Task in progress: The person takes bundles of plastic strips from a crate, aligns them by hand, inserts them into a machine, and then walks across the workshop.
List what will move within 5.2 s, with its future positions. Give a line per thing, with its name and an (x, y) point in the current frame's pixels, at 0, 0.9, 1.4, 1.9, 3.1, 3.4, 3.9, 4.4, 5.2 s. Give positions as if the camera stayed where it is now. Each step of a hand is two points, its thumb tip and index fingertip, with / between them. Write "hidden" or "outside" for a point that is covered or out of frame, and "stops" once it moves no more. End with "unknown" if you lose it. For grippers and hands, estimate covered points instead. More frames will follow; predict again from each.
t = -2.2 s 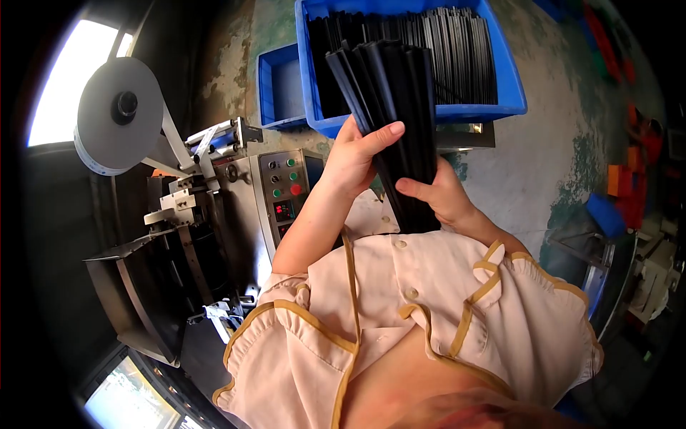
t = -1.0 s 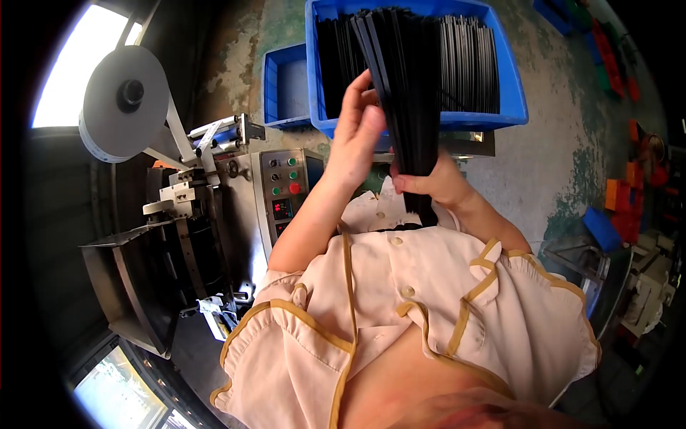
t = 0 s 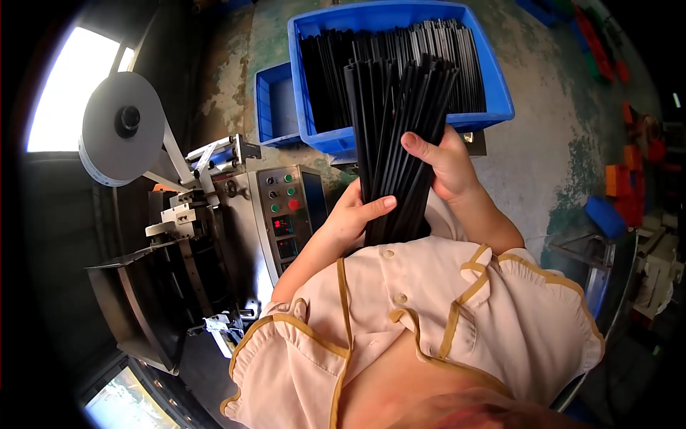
bundle of black plastic strips: (397, 145) (382, 146) (349, 165) (275, 261) (143, 287) hidden hidden hidden hidden
left hand: (396, 202)/(402, 173) (353, 187)/(388, 177) (291, 169)/(242, 122) (222, 265)/(217, 255) (166, 320)/(144, 302) (167, 314)/(155, 302) (116, 308)/(109, 304) (211, 237)/(206, 228) (289, 206)/(289, 200)
right hand: (409, 134)/(395, 111) (423, 137)/(393, 113) (330, 166)/(314, 150) (251, 231)/(246, 227) (438, 101)/(446, 80) (432, 108)/(440, 101) (411, 95)/(441, 101) (385, 107)/(419, 90) (431, 74)/(429, 79)

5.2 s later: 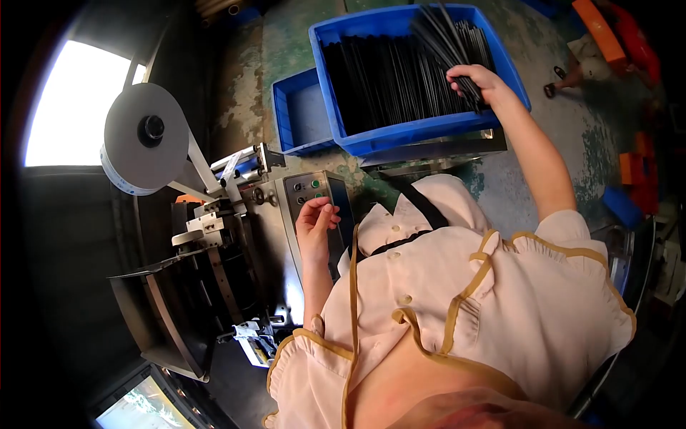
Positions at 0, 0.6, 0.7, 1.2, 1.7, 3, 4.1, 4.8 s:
bundle of black plastic strips: (450, 56) (452, 126) (442, 124) (414, 145) (416, 139) (404, 128) (429, 140) (438, 145)
left hand: (327, 205)/(326, 200) (399, 153)/(399, 141) (400, 132)/(409, 117) (395, 143)/(407, 121) (362, 158)/(389, 126) (439, 157)/(395, 111) (440, 176)/(433, 150) (416, 175)/(430, 165)
right hand: (451, 74)/(450, 79) (449, 178)/(442, 174) (436, 196)/(428, 181) (427, 192)/(419, 171) (456, 183)/(439, 164) (409, 208)/(398, 187) (432, 109)/(410, 99) (469, 127)/(451, 108)

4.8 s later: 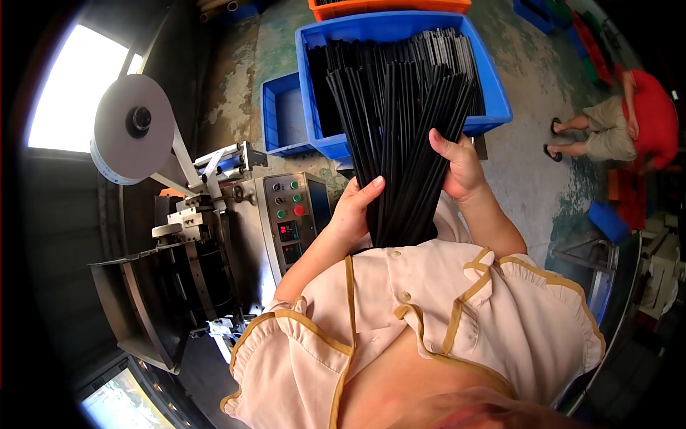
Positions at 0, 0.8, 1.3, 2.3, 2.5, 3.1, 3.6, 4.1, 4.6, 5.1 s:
bundle of black plastic strips: (402, 148) (393, 155) (393, 159) (412, 153) (416, 149) (405, 145) (409, 146) (399, 147) (388, 150) (386, 150)
left hand: (380, 178)/(397, 169) (395, 186)/(393, 167) (395, 185)/(390, 171) (413, 193)/(405, 171) (410, 191)/(399, 171) (404, 186)/(397, 167) (406, 187)/(400, 166) (406, 180)/(399, 158) (389, 173)/(386, 157) (383, 169)/(382, 163)
right hand: (435, 130)/(420, 112) (403, 159)/(399, 139) (412, 155)/(404, 138) (436, 127)/(434, 116) (446, 110)/(449, 97) (430, 101)/(420, 98) (433, 101)/(425, 97) (414, 126)/(407, 120) (392, 143)/(391, 127) (398, 137)/(395, 125)

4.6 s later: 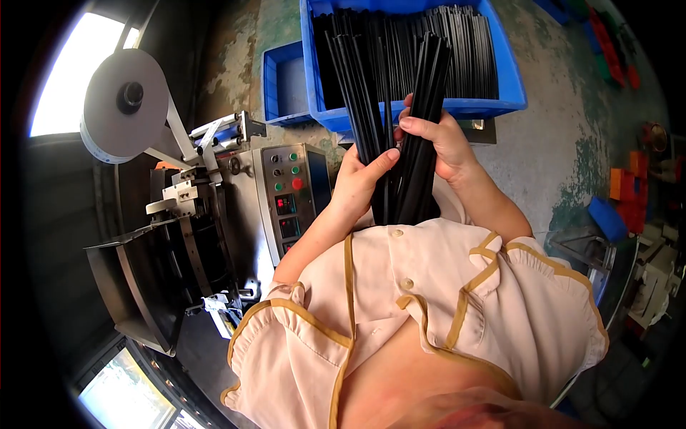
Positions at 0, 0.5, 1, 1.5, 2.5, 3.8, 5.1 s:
bundle of black plastic strips: (399, 129) (397, 129) (400, 129) (398, 130) (398, 131) (396, 122) (417, 99)
left hand: (399, 154)/(395, 136) (392, 149)/(391, 141) (404, 156)/(398, 141) (401, 154)/(396, 141) (393, 152)/(396, 144) (362, 150)/(386, 141) (384, 172)/(380, 149)
right hand: (404, 122)/(403, 104) (411, 116)/(408, 102) (410, 114)/(404, 98) (408, 106)/(395, 103) (406, 117)/(399, 100) (424, 117)/(402, 95) (479, 73)/(395, 66)

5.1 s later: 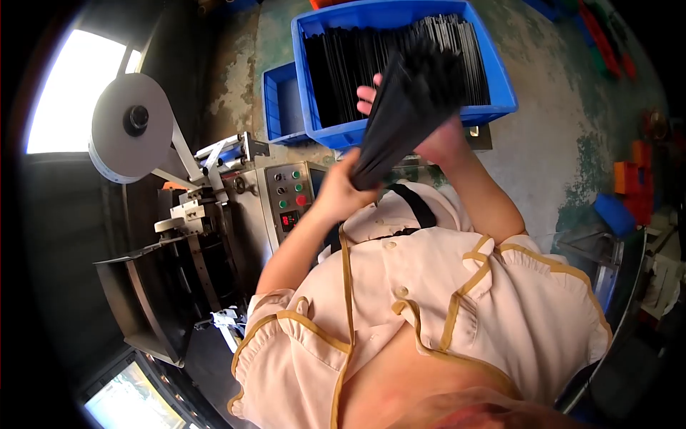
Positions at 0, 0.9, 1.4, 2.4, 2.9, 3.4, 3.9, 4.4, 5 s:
bundle of black plastic strips: (402, 113) (368, 137) (286, 166) (149, 295) (155, 281) hidden hidden hidden hidden
bundle of black plastic strips: hidden hidden hidden hidden hidden (444, 55) (432, 46) (509, 102) (435, 157)
left hand: (376, 185)/(371, 163) (403, 197)/(402, 179) (343, 217)/(340, 204) (152, 317)/(142, 310) (165, 311)/(145, 294) (146, 301)/(136, 291) (144, 266)/(137, 254) (322, 196)/(319, 189) (424, 129)/(434, 107)
right hand: (458, 81)/(378, 82) (349, 134)/(349, 118) (273, 184)/(279, 163) (324, 110)/(323, 103) (437, 87)/(470, 80) (449, 91)/(473, 73) (452, 83)/(461, 72) (499, 152)/(495, 146) (449, 223)/(425, 202)

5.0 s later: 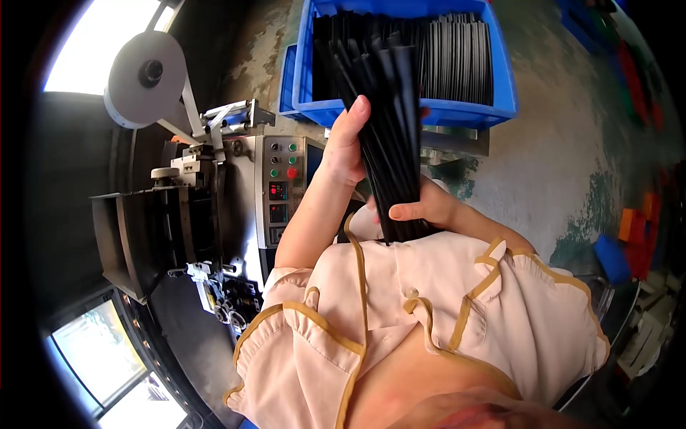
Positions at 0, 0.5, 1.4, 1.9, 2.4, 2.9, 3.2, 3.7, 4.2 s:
bundle of black plastic strips: (388, 137) (374, 123) (370, 104) (409, 65) (420, 145) (412, 141) (395, 136) (384, 131) (395, 127)
left hand: (367, 102)/(398, 87) (345, 122)/(365, 103) (397, 126)/(344, 64) (316, 92)/(329, 69) (418, 202)/(435, 169) (402, 196)/(407, 168) (374, 185)/(387, 167) (361, 184)/(381, 164) (407, 167)/(411, 156)
right hand: (393, 209)/(379, 185) (392, 168)/(384, 146) (369, 171)/(355, 152) (394, 137)/(395, 121) (446, 106)/(441, 92) (424, 126)/(410, 102) (414, 127)/(400, 107) (421, 125)/(406, 104) (384, 107)/(373, 89)

